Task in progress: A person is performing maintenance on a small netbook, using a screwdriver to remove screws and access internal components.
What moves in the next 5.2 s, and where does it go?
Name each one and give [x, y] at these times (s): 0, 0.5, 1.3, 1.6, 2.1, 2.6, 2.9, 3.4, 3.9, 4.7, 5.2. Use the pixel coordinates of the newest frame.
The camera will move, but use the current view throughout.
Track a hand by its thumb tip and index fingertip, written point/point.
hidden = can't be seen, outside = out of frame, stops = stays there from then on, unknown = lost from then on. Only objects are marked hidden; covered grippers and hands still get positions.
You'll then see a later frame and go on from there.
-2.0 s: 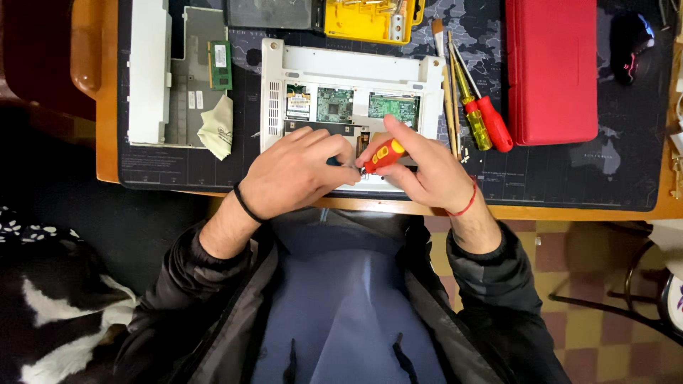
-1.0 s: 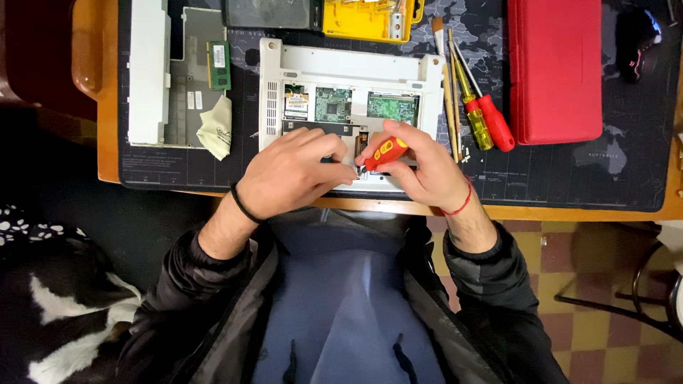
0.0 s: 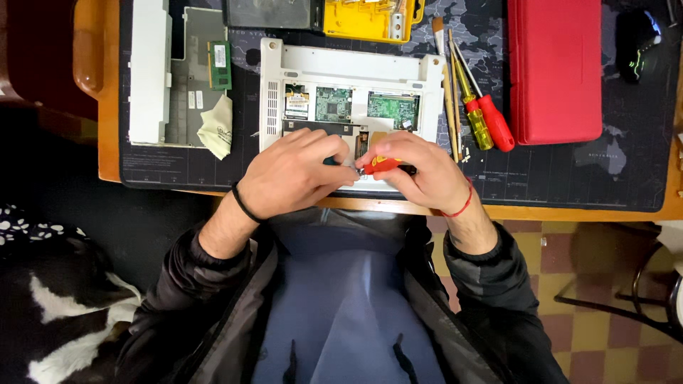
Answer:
red and yellow screwdriver: [381, 165] [372, 166] [365, 172] [373, 169] [374, 165] [376, 169] [369, 173] [360, 179] [365, 172] stops
left hand: [348, 178]/[344, 182] [347, 176]/[342, 180] [347, 171]/[344, 180] [347, 172]/[344, 181] [316, 135]/[324, 136] [296, 121]/[313, 121] stops
right hand: [373, 172]/[372, 145] [368, 173]/[355, 146] [364, 178]/[357, 163] [376, 175]/[369, 157] [379, 173]/[375, 155] [376, 179]/[379, 162] [376, 177]/[364, 170] [365, 183]/[354, 178] [369, 173]/[359, 161] [369, 184]/[365, 174] [368, 174]/[364, 168]

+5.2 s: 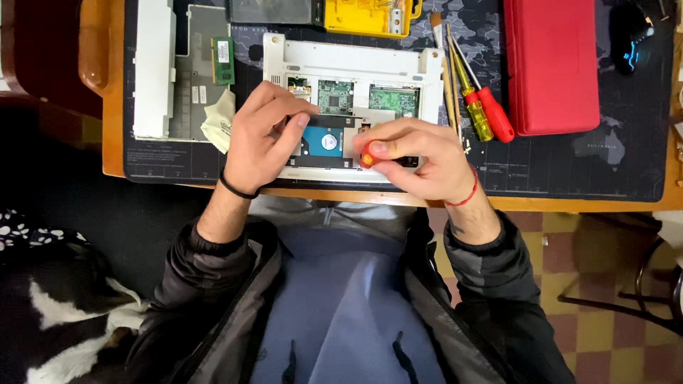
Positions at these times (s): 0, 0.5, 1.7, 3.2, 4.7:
right hand: [372, 161]/[368, 154] [372, 169]/[376, 157] [387, 161]/[378, 160] [368, 169]/[378, 154] [376, 166]/[376, 155]

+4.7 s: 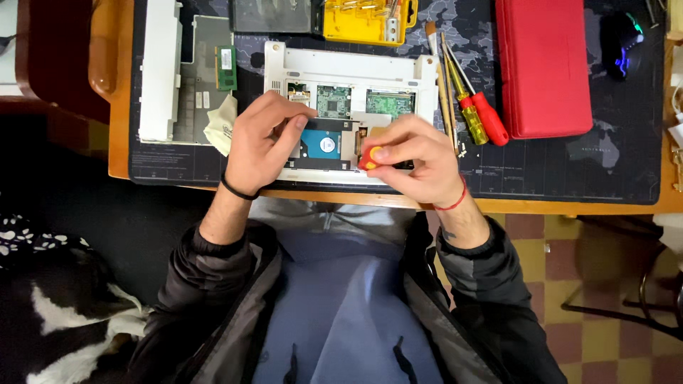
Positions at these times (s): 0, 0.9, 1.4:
red and yellow screwdriver: [369, 161] [377, 150] [409, 123]
right hand: [373, 168]/[372, 157] [372, 164]/[380, 146] [412, 128]/[431, 104]

